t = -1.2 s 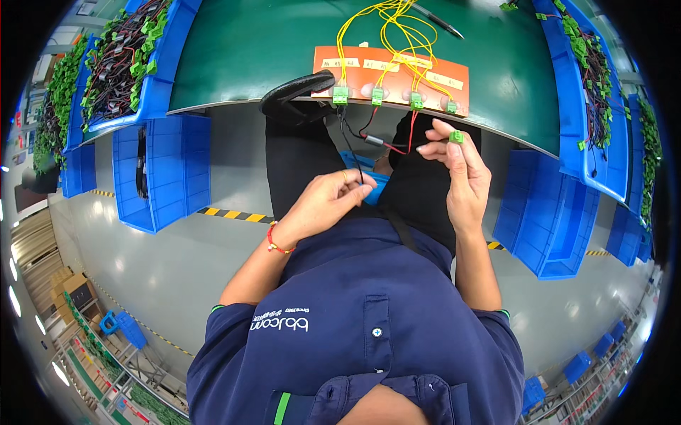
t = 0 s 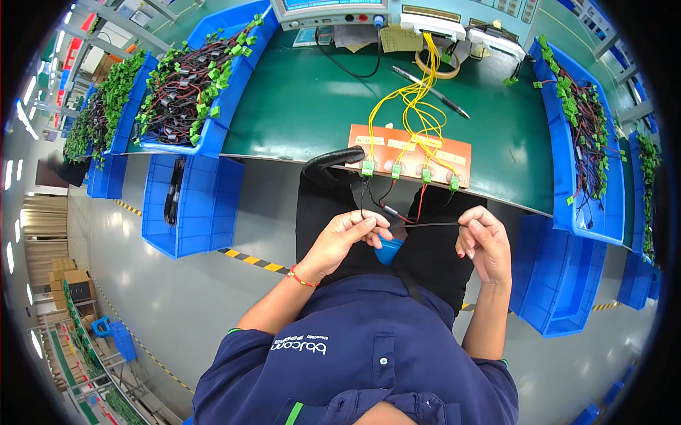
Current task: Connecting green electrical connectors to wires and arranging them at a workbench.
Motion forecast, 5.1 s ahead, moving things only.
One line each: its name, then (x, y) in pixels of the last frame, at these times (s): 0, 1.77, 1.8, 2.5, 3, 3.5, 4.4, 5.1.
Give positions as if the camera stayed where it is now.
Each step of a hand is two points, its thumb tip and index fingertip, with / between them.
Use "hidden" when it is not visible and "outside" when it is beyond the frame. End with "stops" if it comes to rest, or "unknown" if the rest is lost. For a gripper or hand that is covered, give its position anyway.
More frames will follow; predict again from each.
red-black wire harness with green connectors: (392, 212) (101, 131) (96, 119) hidden hidden hidden hidden hidden
left hand: (372, 219)/(386, 226) (92, 133)/(124, 111) (85, 111)/(107, 90) (194, 87)/(190, 69) (206, 86)/(206, 69) (225, 72)/(221, 54) (230, 55)/(223, 43) (225, 61)/(222, 48)
right hand: (474, 221)/(459, 215) (387, 266)/(381, 251) (386, 264)/(381, 250) (466, 227)/(459, 216) (579, 179)/(570, 167) (585, 164)/(580, 157) (580, 161)/(574, 158) (575, 175)/(573, 162)

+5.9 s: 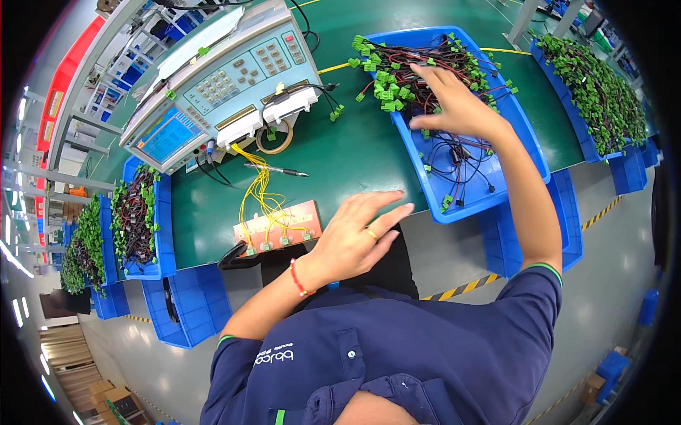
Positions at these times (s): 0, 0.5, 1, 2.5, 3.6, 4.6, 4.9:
shallow blue plastic tray: (464, 127) (459, 126) (446, 139) (444, 152) (515, 118) (525, 112) (525, 112)
bundle of wire harnesses with green connectors: (434, 87) (434, 87) (429, 96) (433, 107) (557, 64) (442, 101) (440, 99)
left hand: (392, 234)/(410, 207) (443, 232)/(441, 211) (414, 247)/(402, 234) (414, 252)/(394, 240) (501, 166)/(483, 124) (438, 197)/(445, 170) (441, 196)/(447, 167)
right hand: (417, 124)/(416, 65) (429, 134)/(409, 75) (390, 98)/(383, 38) (397, 102)/(403, 74) unknown

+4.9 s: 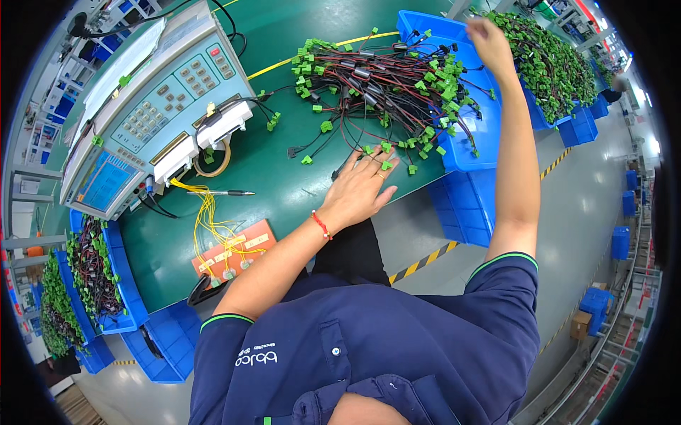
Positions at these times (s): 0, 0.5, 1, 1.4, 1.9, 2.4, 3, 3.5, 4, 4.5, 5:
shallow blue plastic tray: (468, 96) (459, 90) (485, 72) (488, 55) (594, 131) (530, 214) (505, 191) (494, 186) stops
red-black wire harness with green connectors: hidden hidden hidden hidden hidden hidden hidden hidden hidden (477, 67) (556, 93)
left hand: (394, 189)/(395, 159) (389, 185)/(391, 158) (401, 181)/(404, 155) (394, 180)/(397, 156) (394, 178)/(398, 155) (387, 180)/(390, 155) stops
right hand: (468, 32)/(467, 19) (490, 79)/(500, 63) (554, 78)/(557, 72) (525, 19)/(515, 2) (628, 167)/(639, 171) (522, 244)/(521, 245) (494, 183)/(493, 188) (489, 94)/(489, 83) (470, 49)/(467, 49) (473, 49)/(472, 62) (569, 79)/(566, 66)

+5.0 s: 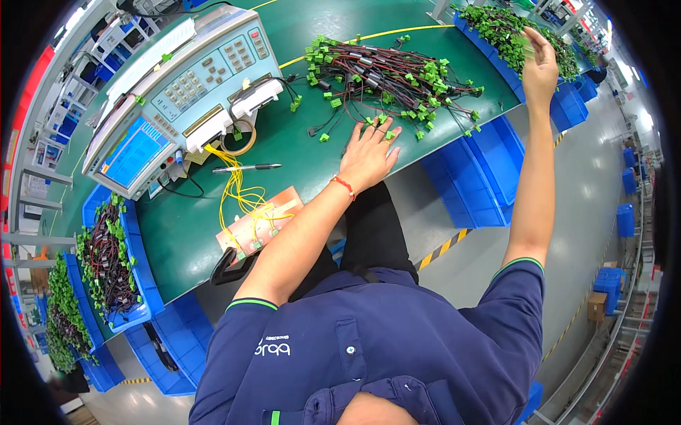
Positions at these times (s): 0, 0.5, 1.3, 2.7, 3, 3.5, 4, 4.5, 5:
red-black wire harness with green connectors: (524, 53) (409, 187) (305, 264) (292, 268) (281, 267) (277, 273) (273, 274) (278, 270) (277, 279)
left hand: (397, 150)/(398, 128) (384, 197)/(381, 175) (256, 278)/(269, 278) (251, 276)/(261, 272) (245, 294)/(256, 277) (254, 262)/(267, 267) (252, 262)/(266, 267) (251, 260)/(265, 261) (270, 283)/(267, 264)
right hand: (531, 39)/(527, 30) (415, 171)/(415, 159) (305, 267)/(299, 264) (303, 253)/(293, 258) (323, 222)/(305, 224) (279, 260)/(270, 261) (274, 259)/(263, 261) (283, 259)/(276, 257) (270, 250)/(273, 268)

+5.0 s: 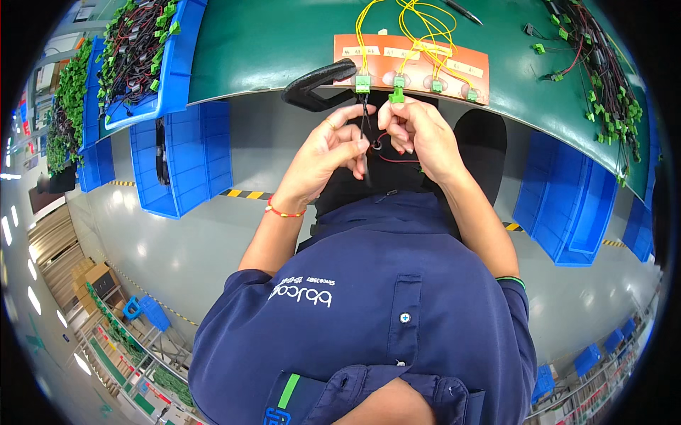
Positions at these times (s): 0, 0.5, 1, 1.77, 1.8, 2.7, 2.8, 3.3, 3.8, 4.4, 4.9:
red-black wire harness with green connectors: (379, 143) (389, 166) (386, 152) (413, 149) (412, 148) (398, 133) (397, 132) (402, 147) (398, 134) (394, 127) (399, 131)
left hand: (367, 143)/(373, 115) (357, 157)/(367, 132) (386, 147)/(394, 149) (404, 133)/(408, 106) (400, 131)/(406, 106) (419, 162)/(426, 138) (421, 161)/(428, 141) (419, 144)/(423, 113) (372, 152)/(368, 158) (394, 130)/(397, 154) (389, 116)/(388, 102)
right hand: (398, 102)/(385, 126) (404, 93)/(400, 116) (437, 182)/(430, 166) (447, 131)/(428, 128) (445, 125)/(427, 126) (437, 102)/(415, 105) (439, 107)/(422, 109) (468, 124)/(455, 122) (463, 110)/(449, 106) (468, 162)/(452, 155) (481, 150)/(460, 143)

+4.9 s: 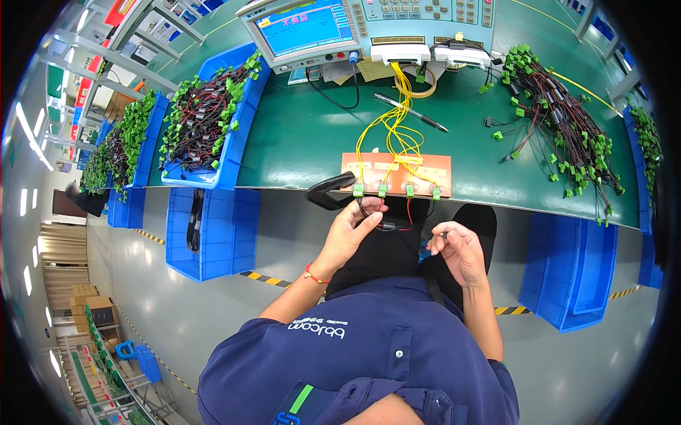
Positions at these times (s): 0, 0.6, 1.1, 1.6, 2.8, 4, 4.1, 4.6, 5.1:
red-black wire harness with green connectors: (387, 225) (390, 238) (383, 255) (380, 254) (381, 250) (372, 226) (372, 226) (355, 227) (346, 215)
red-black wire harness with green connectors: hidden hidden hidden hidden (554, 152) (399, 242) (394, 247) (376, 237) (374, 244)
left hand: (381, 214)/(381, 204) (377, 200)/(392, 208) (379, 244)/(385, 257) (380, 237)/(397, 249) (392, 234)/(413, 245) (395, 220)/(408, 211) (393, 219)/(401, 209) (377, 214)/(379, 194) (362, 199)/(381, 198)
right hand: (450, 233)/(435, 230) (435, 230)/(433, 222) (407, 286)/(401, 278) (549, 99)/(557, 94) (562, 148)/(559, 150) (396, 272)/(403, 248) (388, 270)/(395, 253) (370, 259)/(373, 250) (389, 219)/(381, 220)

